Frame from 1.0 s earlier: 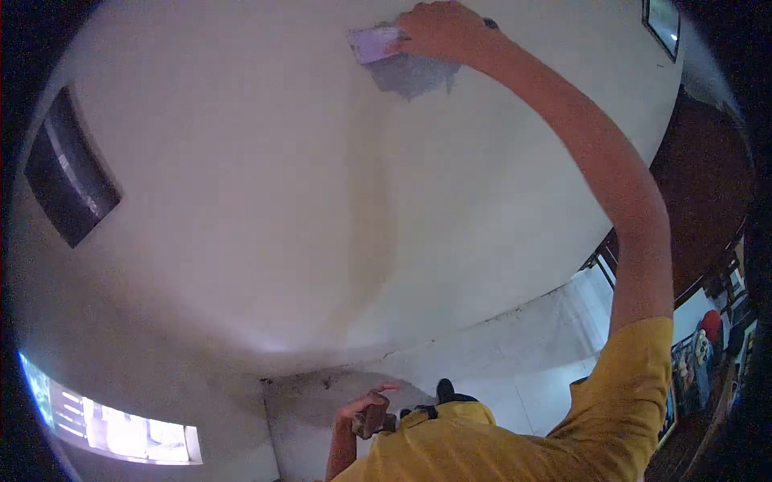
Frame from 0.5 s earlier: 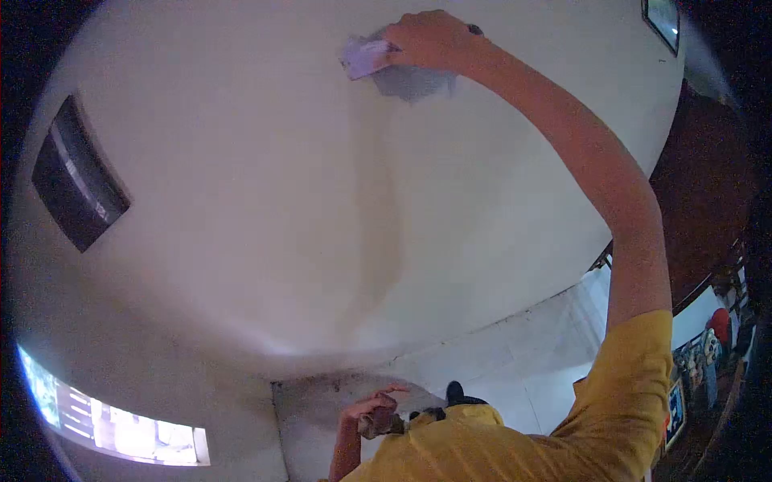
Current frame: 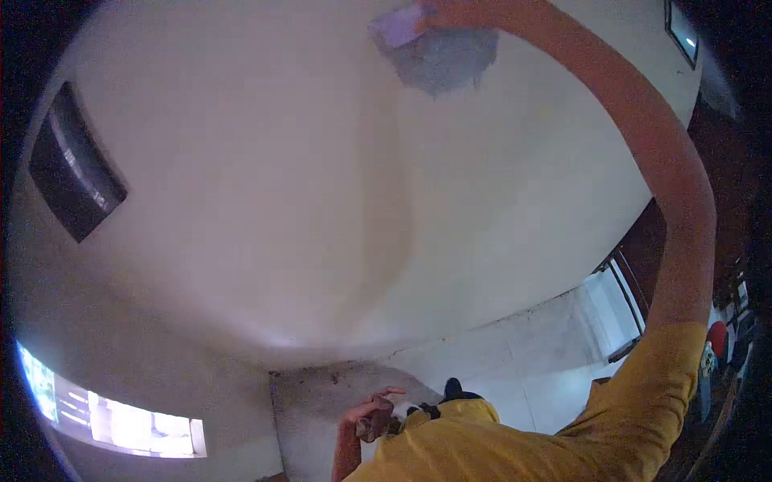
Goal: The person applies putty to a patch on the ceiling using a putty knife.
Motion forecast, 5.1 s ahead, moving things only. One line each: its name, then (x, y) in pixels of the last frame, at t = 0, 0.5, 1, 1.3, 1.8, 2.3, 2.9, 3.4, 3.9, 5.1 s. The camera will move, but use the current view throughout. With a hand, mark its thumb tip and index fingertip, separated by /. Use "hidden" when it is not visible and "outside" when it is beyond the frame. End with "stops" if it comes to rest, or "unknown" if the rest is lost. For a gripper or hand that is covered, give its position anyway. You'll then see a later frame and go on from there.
putty knife with dark handle: (416, 19) (437, 25) (463, 92) (461, 87) (468, 96) (462, 101) (475, 96) (514, 118) hidden (469, 132)
brown wooden-handled trowel: (376, 421) (376, 419) (369, 418) (374, 412) (385, 410) (395, 411) (381, 416) (420, 406) (399, 441) (437, 383)
left hand: (389, 405)/(402, 394) (389, 403)/(402, 389) (381, 403)/(394, 391) (387, 397)/(401, 388) (400, 397)/(412, 392) (411, 398)/(423, 385) (396, 400)/(409, 386) (439, 399)/(455, 386) (409, 425)/(420, 409) (445, 367)/(456, 353)
right hand: (433, 23)/(444, 6) (439, 45)/(456, 26) (456, 99)/(485, 98) (459, 97)/(488, 90) (470, 105)/(491, 96) (462, 108)/(484, 102) (472, 104)/(496, 96) (506, 127)/(526, 127) (496, 387)/(501, 387) (470, 140)/(471, 138)

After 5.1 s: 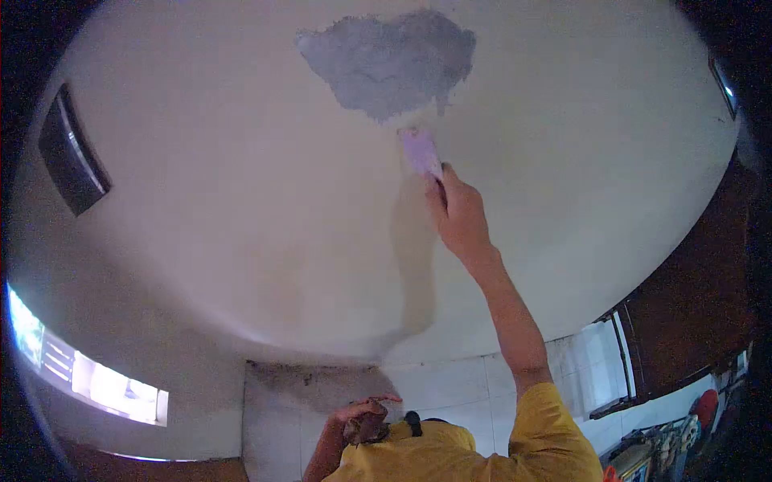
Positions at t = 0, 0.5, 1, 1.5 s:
putty knife with dark handle: (431, 171) (422, 174) (431, 157) (435, 130)
brown wooden-handled trowel: (367, 427) (345, 410) (362, 411) (364, 416)
left hand: (378, 414)/(396, 402) (361, 397)/(379, 389) (376, 400)/(392, 391) (380, 403)/(397, 395)
right hand: (429, 182)/(435, 177) (416, 185)/(425, 187) (431, 168)/(442, 161) (438, 140)/(458, 136)

